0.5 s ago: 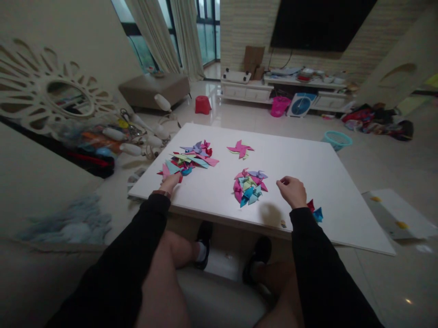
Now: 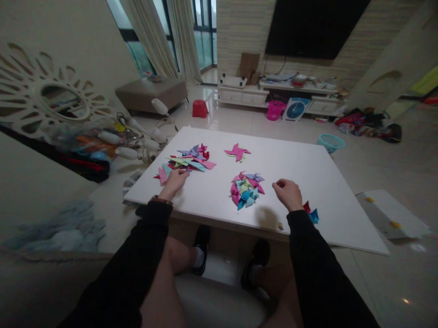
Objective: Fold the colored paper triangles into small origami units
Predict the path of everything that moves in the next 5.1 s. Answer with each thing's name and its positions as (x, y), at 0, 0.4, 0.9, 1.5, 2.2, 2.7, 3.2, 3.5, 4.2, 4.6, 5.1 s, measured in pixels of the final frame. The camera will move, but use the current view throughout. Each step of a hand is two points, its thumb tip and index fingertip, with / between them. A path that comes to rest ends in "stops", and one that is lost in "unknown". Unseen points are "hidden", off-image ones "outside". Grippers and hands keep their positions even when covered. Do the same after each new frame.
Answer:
green foil origami unit: hidden (234, 181) (252, 168) (250, 170) (247, 168) (245, 169) (244, 170) stops
right hand: (274, 184)/(274, 187) (259, 181)/(259, 185) (255, 172)/(255, 170) (251, 174)/(251, 174) (250, 172)/(251, 172) (251, 170)/(251, 170) (248, 173)/(247, 177) (247, 175)/(247, 178) (247, 174)/(247, 176) (250, 172)/(248, 173) (245, 174)/(246, 174)

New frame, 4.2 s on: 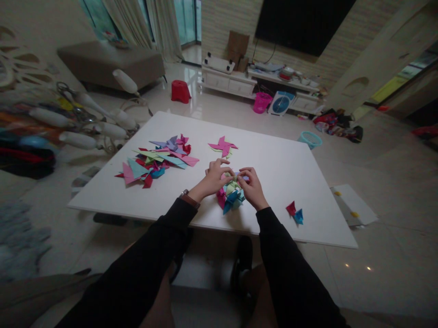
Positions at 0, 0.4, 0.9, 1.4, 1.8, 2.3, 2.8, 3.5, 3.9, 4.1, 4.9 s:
green foil origami unit: (233, 175) (233, 170) (232, 174) (234, 175) (233, 176) (236, 178) (304, 199) (301, 203) (299, 206) stops
blue foil origami unit: (158, 173) (158, 173) (158, 173) (158, 173) (158, 173) (158, 173) (158, 173) (158, 173) (158, 173) (158, 173) (202, 172)
left hand: (232, 179)/(233, 177) (230, 169)/(230, 162) (234, 176)/(235, 171) (235, 178)/(235, 173) (234, 179)/(235, 174) (234, 180)/(237, 175) (233, 177)/(235, 174) (225, 176)/(229, 175) (226, 179)/(226, 178) (222, 173)/(220, 172) (178, 174)/(173, 178)
right hand: (238, 176)/(237, 179) (240, 174)/(238, 174) (234, 177)/(236, 176) (235, 179)/(235, 179) (233, 179)/(234, 180) (240, 180)/(241, 182) (306, 198)/(307, 201) (292, 186)/(293, 183) (211, 179)/(210, 167) (205, 179)/(203, 165) (228, 180)/(229, 168)

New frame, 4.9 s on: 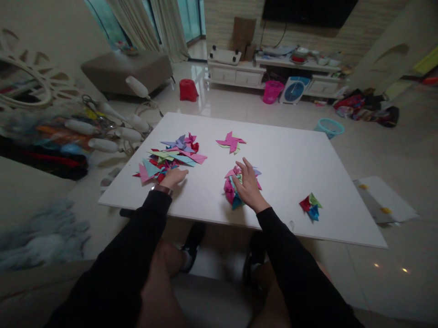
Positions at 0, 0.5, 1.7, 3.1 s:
blue foil origami unit: (208, 168) (236, 166) (291, 180) (298, 191)
left hand: (188, 172)/(183, 175) (230, 178)/(239, 177) (242, 187)/(251, 186) (236, 182)/(242, 181)
right hand: (234, 176)/(235, 163) (240, 170)/(240, 167) (295, 182)/(294, 183) (305, 193)/(299, 191)

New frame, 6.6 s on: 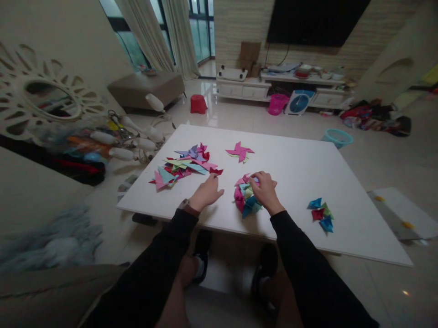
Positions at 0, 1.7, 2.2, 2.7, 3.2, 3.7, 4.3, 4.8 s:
dark red foil origami unit: (216, 171) (337, 221) stops
magenta foil origami unit: hidden hidden hidden hidden hidden (187, 172) (205, 175) (239, 180)
right hand: (251, 177)/(249, 180) (339, 219)/(341, 223) (267, 189)/(261, 185) (228, 189)/(225, 188) (240, 179)/(245, 164) (224, 205)/(219, 202) (237, 187)/(236, 173) (244, 180)/(242, 177)

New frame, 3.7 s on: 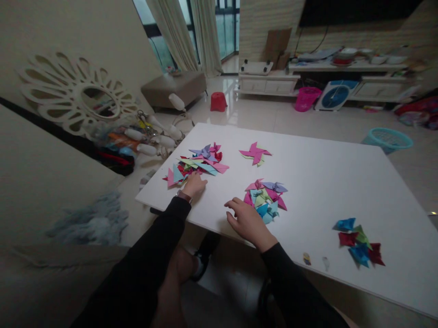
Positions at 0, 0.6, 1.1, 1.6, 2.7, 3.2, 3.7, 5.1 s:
magenta foil origami unit: (197, 172) (215, 177) (249, 186) (249, 188) (251, 185) (251, 187) (250, 188) (245, 185)
left hand: (206, 181)/(203, 177) (222, 186)/(219, 186) (240, 189)/(245, 193) (241, 189)/(246, 194) (247, 186)/(250, 184) (246, 189)/(249, 190) (245, 189)/(247, 190) (244, 188)/(245, 188)
right hand: (229, 213)/(224, 209) (246, 195)/(245, 178) (254, 187)/(253, 183) (252, 191)/(249, 190) (252, 188)/(251, 189) (252, 191)/(250, 193) (250, 191)/(249, 193) (251, 191)/(246, 193)

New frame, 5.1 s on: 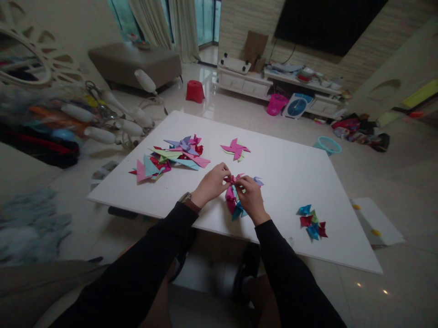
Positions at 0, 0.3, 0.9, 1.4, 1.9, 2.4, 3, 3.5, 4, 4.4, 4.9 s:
magenta foil origami unit: (231, 179) (230, 179) (233, 181) (235, 181) (235, 181) (234, 181) (235, 182) (238, 181) (241, 182) (239, 185) (256, 186)
left hand: (229, 183)/(231, 182) (229, 181)/(229, 182) (229, 182)/(231, 184) (230, 183)/(234, 185) (231, 185)/(234, 186) (230, 185)/(234, 185) (229, 185)/(235, 183) (233, 185)/(237, 178) (233, 179)/(235, 174) (235, 181)/(237, 177) (236, 181)/(239, 178)
right hand: (237, 185)/(232, 187) (242, 182)/(246, 167) (236, 185)/(233, 184) (235, 186)/(233, 185) (236, 187)/(233, 185) (235, 187)/(232, 184) (233, 187)/(232, 187) (241, 182)/(240, 183) (243, 182)/(243, 185) (243, 187)/(243, 189) (260, 185)/(259, 188)

